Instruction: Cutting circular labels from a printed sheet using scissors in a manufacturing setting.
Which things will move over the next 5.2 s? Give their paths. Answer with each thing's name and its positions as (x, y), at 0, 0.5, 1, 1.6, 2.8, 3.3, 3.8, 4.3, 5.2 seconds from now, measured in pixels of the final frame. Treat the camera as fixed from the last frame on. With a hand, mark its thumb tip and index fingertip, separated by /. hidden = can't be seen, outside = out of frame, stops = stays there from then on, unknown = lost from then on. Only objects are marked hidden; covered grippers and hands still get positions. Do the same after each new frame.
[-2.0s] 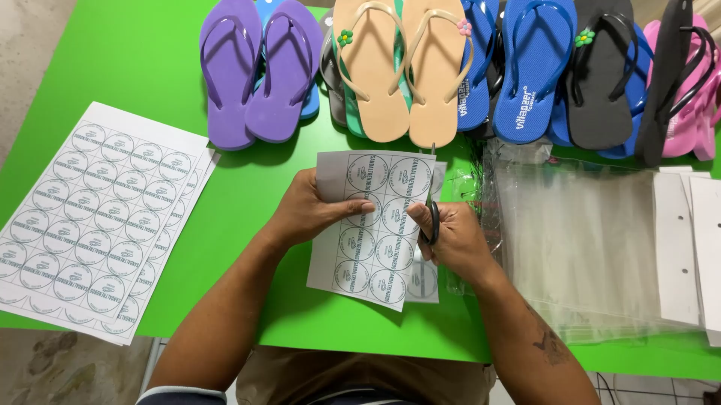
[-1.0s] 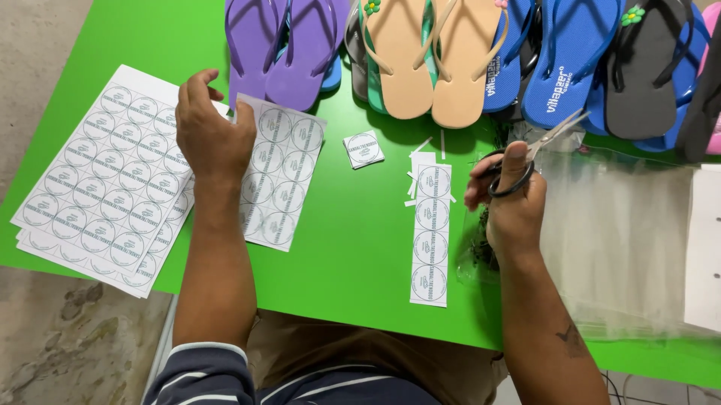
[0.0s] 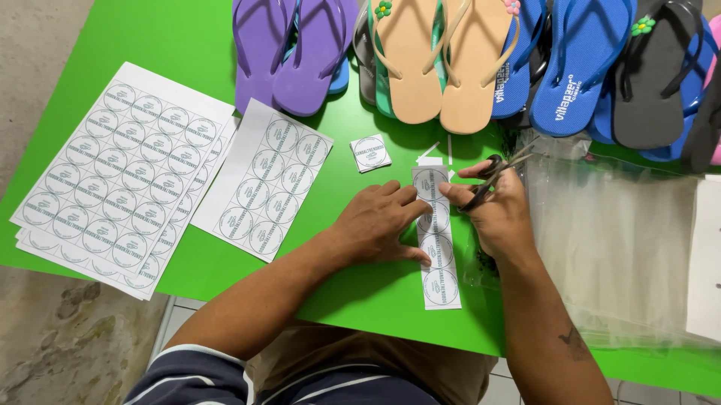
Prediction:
black-handled scissors: (497, 172) (525, 174) (532, 177) (527, 176) (461, 179) (429, 200) (427, 198) stops
narrow strip of labels: (436, 239) (432, 216) (391, 147) (402, 158) (354, 140) (353, 141) (358, 146) stops
left hand: (428, 266)/(423, 212) (435, 206)/(424, 204) (381, 150)/(381, 157) (427, 179)/(423, 186) (403, 151)/(403, 158) (404, 155)/(407, 157) (406, 160)/(411, 161) stops
right hand: (447, 188)/(469, 176) (461, 168)/(486, 167) (467, 168)/(490, 160) (461, 171)/(495, 158) (421, 191)/(433, 197) (418, 203)/(412, 233) (417, 203)/(414, 240) stops

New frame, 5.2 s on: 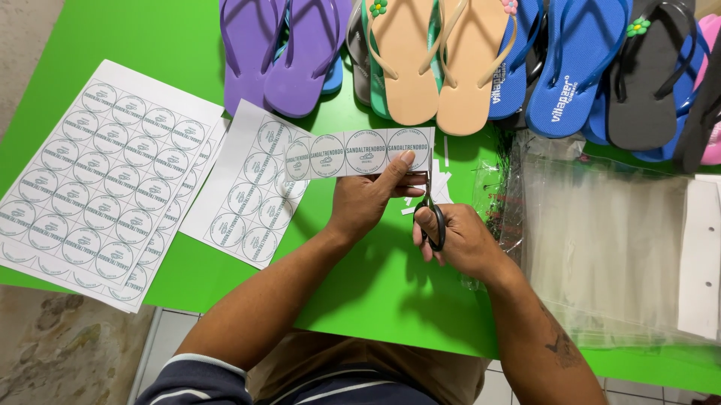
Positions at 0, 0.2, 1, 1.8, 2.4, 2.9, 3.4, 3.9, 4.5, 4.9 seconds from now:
left hand: (408, 163)/(413, 164) (409, 162)/(412, 165) (408, 160)/(413, 164) (413, 166)/(415, 169) (411, 166)/(413, 170) (413, 165)/(415, 171) (424, 166)/(421, 174) (419, 169)/(417, 177) stops

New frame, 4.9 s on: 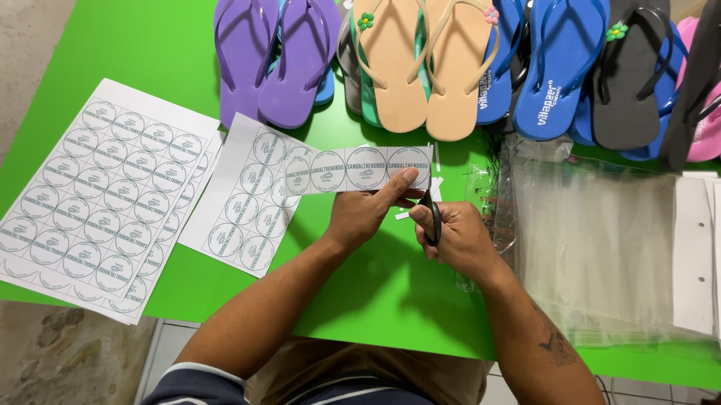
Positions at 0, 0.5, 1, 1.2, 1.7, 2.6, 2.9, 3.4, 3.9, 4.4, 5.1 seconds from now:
black-handled scissors: (429, 196) (463, 181) (507, 185) (522, 184) (483, 179) (416, 208) stops
narrow strip of labels: (360, 169) (359, 168) (376, 174) (384, 158) (357, 144) (372, 158) (374, 159) (374, 160) (372, 158) stops
left hand: (406, 176)/(409, 178) (409, 180)/(408, 180) (420, 178)/(415, 195) (403, 168)/(400, 183) (388, 151)/(389, 160) (399, 168)/(403, 170) (400, 169)/(404, 171) (402, 171)/(405, 173) (402, 169)/(406, 170) (402, 167)/(405, 168) (401, 161)/(405, 161)
right hand: (411, 205)/(419, 244) (473, 170)/(422, 207) (438, 189)/(457, 176) (454, 178)/(474, 167) (474, 177)/(444, 198) (404, 218)/(400, 244) (405, 215)/(403, 244) (407, 213)/(405, 244) (403, 213)/(407, 249) (399, 214)/(405, 251) (397, 216)/(408, 253)

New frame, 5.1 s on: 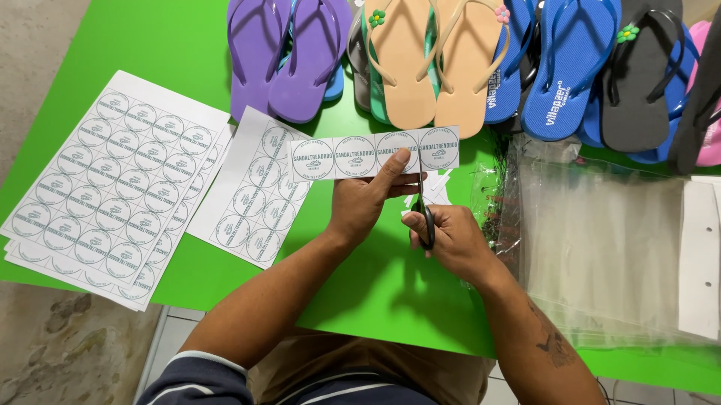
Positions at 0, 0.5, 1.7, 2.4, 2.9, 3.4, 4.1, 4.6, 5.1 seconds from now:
black-handled scissors: (421, 198) (427, 198) (423, 197) (428, 198) (428, 197) (426, 195) (490, 186) (509, 181) (480, 179)
narrow strip of labels: (376, 154) (386, 162) (379, 162) (388, 173) (388, 173) (378, 172) (345, 133) (363, 139) (298, 137)
single square label: hidden hidden hidden hidden hidden (448, 171) (423, 149) (437, 167) (414, 171)
left hand: (410, 157)/(413, 157) (411, 169)/(415, 172) (417, 162)/(416, 161) (416, 161)/(419, 162) (418, 167)/(420, 163) (428, 168)/(422, 167) (408, 154)/(399, 145) (422, 166)/(414, 174) (349, 144)/(334, 137)
right hand: (404, 211)/(414, 248) (409, 211)/(417, 242) (405, 211)/(415, 245) (408, 209)/(413, 241) (409, 208)/(414, 241) (405, 206)/(414, 244) (425, 191)/(450, 164) (457, 171)/(486, 163) (434, 172)/(464, 161)

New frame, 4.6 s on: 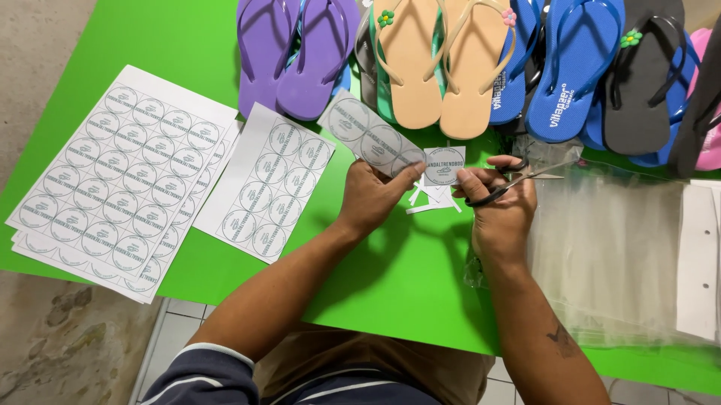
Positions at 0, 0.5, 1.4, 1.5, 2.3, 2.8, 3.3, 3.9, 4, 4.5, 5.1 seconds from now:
black-handled scissors: (514, 180) (485, 178) (409, 139) (410, 138) (417, 151) (470, 146) (483, 177) (514, 160) (511, 160) (434, 210) (430, 204)
narrow strip of labels: (372, 136) (306, 134) (312, 135) (311, 135) (318, 101) (329, 111) (400, 157) (420, 161) (420, 159) (394, 136) (409, 154)
single square label: (444, 165) (421, 169) (373, 157) (373, 157) (373, 157) (373, 157) hidden hidden hidden hidden hidden
left hand: (429, 164)/(420, 172) (356, 141)/(341, 135) (361, 138)/(348, 134) (360, 134)/(348, 132) (360, 119)/(351, 127) (387, 124)/(384, 147) (429, 170)/(426, 208) (432, 166)/(423, 190) (435, 162)/(425, 183) (401, 151)/(401, 152) (415, 161)/(419, 168)
right hand: (463, 170)/(491, 162) (440, 171)/(470, 161) (392, 157)/(410, 149) (393, 156)/(411, 148) (383, 156)/(399, 167) (441, 136)/(447, 143) (441, 183)/(467, 174) (475, 169)/(505, 164) (474, 168)/(503, 164) (422, 213)/(421, 243) (419, 209)/(416, 242)

